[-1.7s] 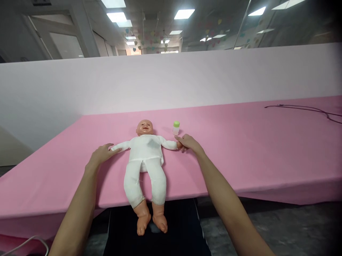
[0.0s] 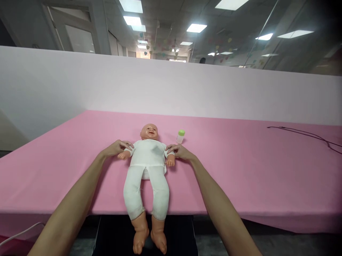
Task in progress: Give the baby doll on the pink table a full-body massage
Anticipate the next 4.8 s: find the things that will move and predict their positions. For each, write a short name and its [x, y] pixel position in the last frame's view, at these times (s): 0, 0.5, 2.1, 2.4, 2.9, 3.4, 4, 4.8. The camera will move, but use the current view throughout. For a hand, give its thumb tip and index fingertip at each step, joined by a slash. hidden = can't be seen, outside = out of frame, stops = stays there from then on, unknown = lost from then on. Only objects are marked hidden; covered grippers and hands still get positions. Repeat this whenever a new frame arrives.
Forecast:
left hand: [131, 154]/[132, 151] [136, 137]/[133, 143] [134, 144]/[134, 141] [135, 138]/[132, 145] [131, 153]/[130, 151] [136, 137]/[133, 145] [130, 152]/[128, 150] [115, 140]/[114, 139]
right hand: [171, 158]/[167, 154] [165, 141]/[168, 147] [168, 149]/[166, 147] [166, 142]/[169, 148] [170, 155]/[167, 152] [166, 143]/[168, 147] [170, 153]/[168, 150] unknown

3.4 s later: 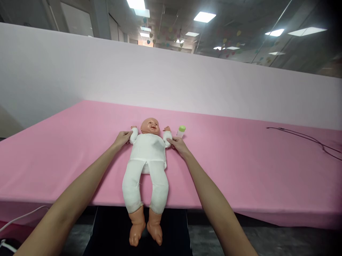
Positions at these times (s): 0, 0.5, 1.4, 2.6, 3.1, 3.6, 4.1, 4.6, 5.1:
left hand: [136, 131]/[132, 138] [130, 145]/[127, 143] [114, 132]/[112, 131] [175, 113]/[185, 124] [149, 124]/[159, 127] [151, 143]/[149, 137] [148, 151]/[144, 141] [150, 143]/[144, 134] [152, 146]/[150, 139]
right hand: [166, 138]/[167, 142] [170, 148]/[168, 145] unknown

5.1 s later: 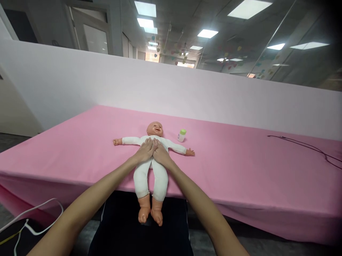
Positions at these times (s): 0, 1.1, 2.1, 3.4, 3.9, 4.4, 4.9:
left hand: [157, 145]/[155, 140] [157, 140]/[150, 135] [148, 150]/[146, 145] [144, 151]/[145, 149] [124, 207]/[127, 201] [146, 154]/[146, 150] [126, 201]/[129, 196]
right hand: [151, 149]/[151, 140] [158, 141]/[160, 136] [166, 145]/[167, 142] [159, 140]/[162, 145] [186, 138]/[190, 143] [157, 142]/[159, 146] [184, 138]/[187, 143]

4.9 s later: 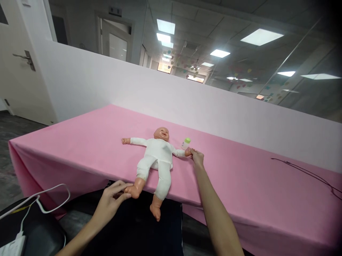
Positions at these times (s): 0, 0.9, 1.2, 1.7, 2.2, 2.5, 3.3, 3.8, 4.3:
left hand: [133, 191]/[136, 188] [136, 188]/[138, 186] [154, 152]/[154, 150] [139, 193]/[142, 189] [154, 155]/[154, 152] [136, 195]/[137, 192] [147, 176]/[148, 173] [151, 160]/[151, 157] [140, 193]/[142, 190]
right hand: [189, 146]/[191, 151] [189, 145]/[190, 150] [172, 144]/[172, 147] [190, 147]/[192, 152] [172, 144]/[173, 149] [190, 148]/[193, 153] [185, 142]/[185, 146] [176, 142]/[176, 145] unknown

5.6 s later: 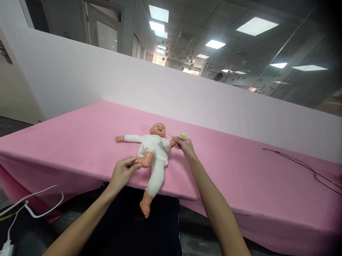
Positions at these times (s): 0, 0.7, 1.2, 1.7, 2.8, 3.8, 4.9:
left hand: [142, 163]/[143, 159] [131, 188]/[134, 183] [144, 159]/[144, 155] [136, 208]/[137, 199] [127, 144]/[122, 143] [147, 130]/[146, 129] [132, 126]/[133, 131]
right hand: [173, 138]/[173, 142] [184, 138]/[186, 142] [178, 137]/[178, 141] [187, 147]/[189, 146] [172, 211]/[176, 197] [169, 167]/[170, 160] [166, 213]/[166, 197]

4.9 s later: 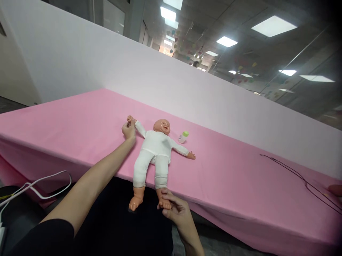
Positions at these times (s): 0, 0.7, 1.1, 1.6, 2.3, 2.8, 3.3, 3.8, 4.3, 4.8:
left hand: [135, 120]/[135, 124] [140, 121]/[140, 127] [154, 129]/[151, 132] [138, 119]/[138, 127] [144, 122]/[143, 130] [158, 136]/[154, 137] [136, 120]/[135, 129] [155, 131]/[153, 134] [149, 126]/[148, 129] [144, 122]/[143, 130]
right hand: [165, 212]/[165, 196] [163, 201]/[163, 187] [167, 162]/[168, 155] [167, 208]/[167, 192] [171, 190]/[169, 177] [168, 155]/[167, 149] [172, 212]/[170, 194] [168, 160]/[168, 153] [169, 183]/[167, 170] [164, 192]/[164, 178]

